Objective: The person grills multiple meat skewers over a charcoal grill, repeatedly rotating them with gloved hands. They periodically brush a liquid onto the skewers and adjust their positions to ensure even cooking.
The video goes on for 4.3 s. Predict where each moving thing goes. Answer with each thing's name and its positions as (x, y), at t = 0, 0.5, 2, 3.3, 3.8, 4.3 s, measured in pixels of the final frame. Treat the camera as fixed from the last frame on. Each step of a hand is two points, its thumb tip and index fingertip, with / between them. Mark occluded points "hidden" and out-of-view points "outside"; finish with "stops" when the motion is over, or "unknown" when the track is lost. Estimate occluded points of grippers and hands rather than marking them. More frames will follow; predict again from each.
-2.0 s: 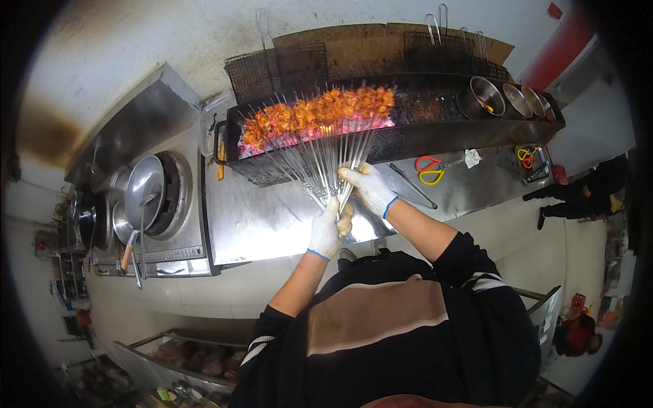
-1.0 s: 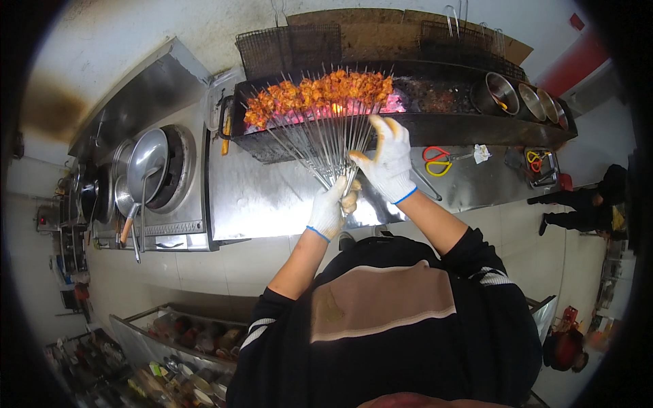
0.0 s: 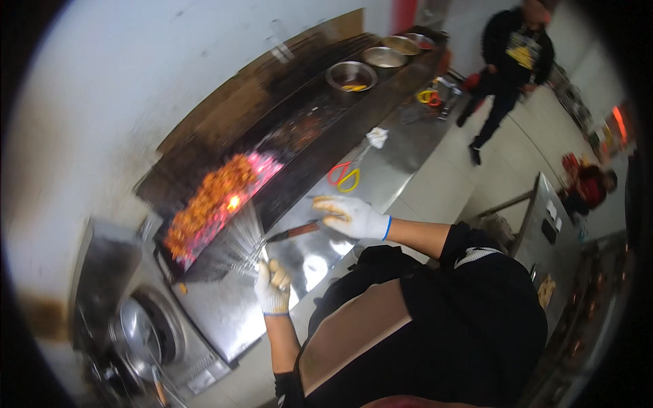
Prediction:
bunch of meat skewers: (219, 212) (236, 194) (293, 150) (294, 146) (301, 133) (299, 136)
left hand: (257, 262)/(270, 267) (273, 249)/(282, 238) (335, 188)/(352, 188) (342, 179)/(354, 184) (342, 188)/(330, 188) (348, 184)/(352, 181)
right hand: (329, 220)/(319, 205) (435, 73)/(434, 68) (323, 65)/(316, 66) (268, 106)/(255, 94) (330, 147)/(322, 160) (336, 157)/(335, 155)

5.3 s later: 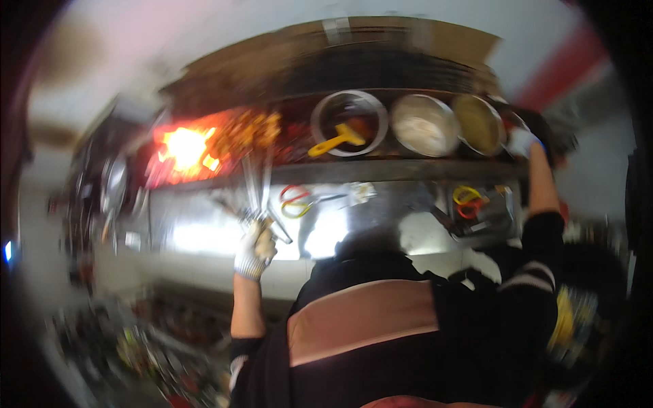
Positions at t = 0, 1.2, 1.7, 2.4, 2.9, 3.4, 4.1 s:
bunch of meat skewers: (251, 146) (240, 156) (255, 141) (235, 157) (260, 146) (255, 153) (255, 144)
left hand: (252, 221)/(268, 223) (278, 214)/(274, 213) (262, 220)/(242, 205) (260, 221)/(265, 237) (284, 217)/(276, 208) (282, 215)/(287, 222) (276, 211)/(262, 199)
right hand: (504, 141)/(502, 135) (222, 93)/(216, 91) (396, 49)/(387, 41) (510, 137)/(507, 135) (431, 41)/(426, 34) (234, 93)/(226, 87) (258, 73)/(266, 58)

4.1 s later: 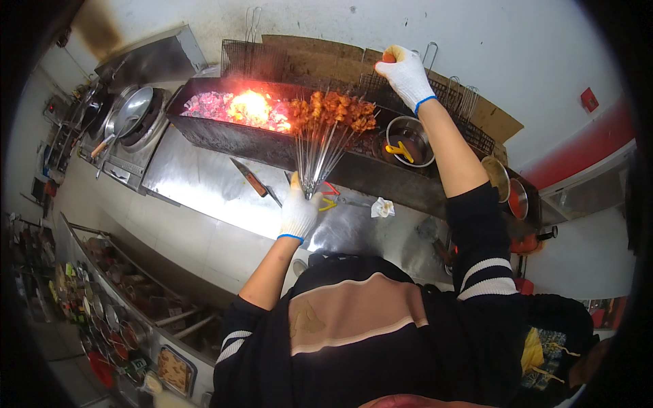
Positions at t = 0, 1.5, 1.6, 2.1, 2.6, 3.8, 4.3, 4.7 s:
bunch of meat skewers: (329, 124) (277, 120) (274, 118) (237, 111) (275, 114) (329, 116) (320, 120) (329, 127)
yellow-handled basting brush: (400, 150) (400, 150) (400, 150) (400, 149) (400, 149) (391, 97) (359, 114) (373, 103)
left hand: (319, 191)/(310, 175) (267, 189)/(261, 180) (257, 186)/(248, 171) (222, 171)/(232, 176) (254, 174)/(258, 184) (306, 181)/(307, 172) (302, 179)/(302, 181) (300, 188)/(290, 172)
right hand: (373, 71)/(379, 64) (260, 164)/(259, 161) (248, 167)/(256, 161) (230, 162)/(242, 156) (387, 154)/(405, 147) (397, 105)/(397, 100) (364, 118)/(365, 113) (375, 113)/(372, 107)

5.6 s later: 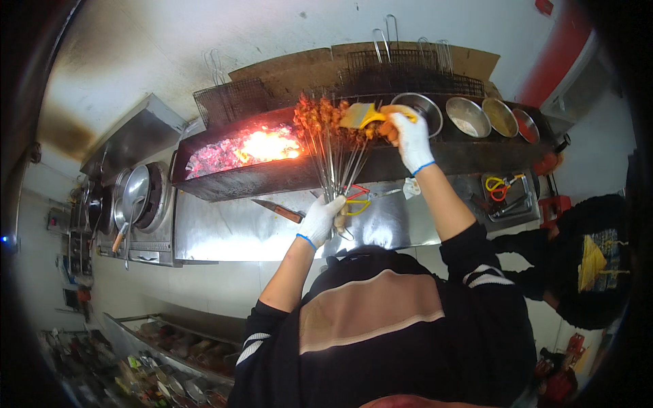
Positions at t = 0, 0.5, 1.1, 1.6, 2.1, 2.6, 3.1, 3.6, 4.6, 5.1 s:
bunch of meat skewers: (333, 131) (337, 126) (323, 131) (325, 131) (323, 137) (329, 135) (316, 138) (317, 138) (305, 145) (307, 141)
yellow-handled basting brush: (370, 115) (395, 76) (362, 115) (347, 109) (344, 113) (398, 95) (347, 110) (341, 116) (433, 130) (433, 130)
left hand: (345, 198)/(343, 208) (342, 197)/(328, 177) (342, 195)/(341, 200) (337, 199)/(316, 182) (331, 194)/(334, 198) (331, 201)/(313, 181) (326, 194)/(326, 208) (326, 195)/(332, 202) (309, 205)/(321, 210) (311, 206)/(313, 218)
right hand: (392, 111)/(384, 108) (429, 90)/(418, 82) (390, 116)/(382, 112) (375, 102)/(366, 100) (373, 112)/(363, 108) (427, 111)/(418, 103) (373, 114)/(363, 111) (364, 123)/(355, 118) (408, 175)/(424, 150) (307, 187)/(298, 192)

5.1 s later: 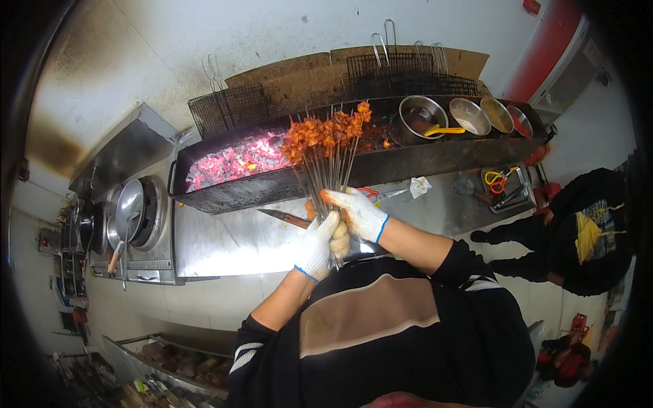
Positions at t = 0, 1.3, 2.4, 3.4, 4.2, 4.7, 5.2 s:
bunch of meat skewers: (325, 145) (232, 168) (237, 166) (235, 168) (237, 168) (238, 165) (236, 163)
left hand: (334, 211)/(337, 223) (244, 218)/(257, 224) (235, 222)/(250, 234) (242, 225)/(253, 232) (241, 225)/(254, 230) (240, 224)/(247, 232) (243, 234)/(230, 221)
right hand: (326, 192)/(316, 197) (243, 207)/(245, 213) (240, 212)/(240, 211) (240, 207)/(238, 209) (245, 211)/(244, 207) (236, 205)/(228, 215) (225, 224)/(227, 220)

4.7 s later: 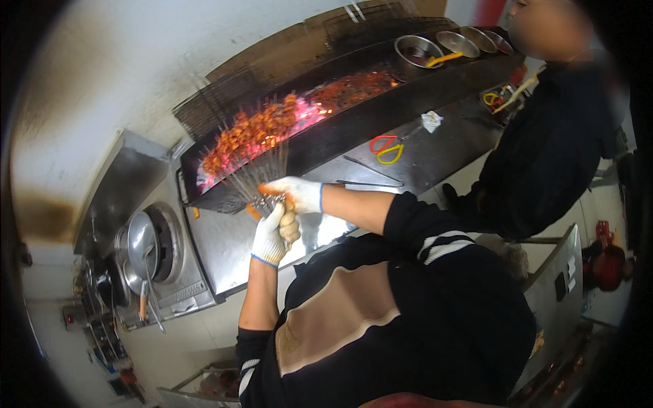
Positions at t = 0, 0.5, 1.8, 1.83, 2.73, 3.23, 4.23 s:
bunch of meat skewers: (255, 143) (250, 144) (240, 158) (239, 158) (245, 151) (247, 153) (254, 152)
left hand: (277, 203)/(287, 209) (279, 216)/(261, 208) (266, 188)/(283, 186) (266, 188)/(283, 185) (274, 204)/(288, 204) (278, 207)/(293, 207) (285, 202)/(299, 201)
right hand: (263, 187)/(257, 200) (256, 212)/(256, 209) (295, 247)/(269, 210) (294, 247)/(269, 211) (269, 186)/(269, 189) (270, 191)/(268, 192) (283, 186)/(282, 184)

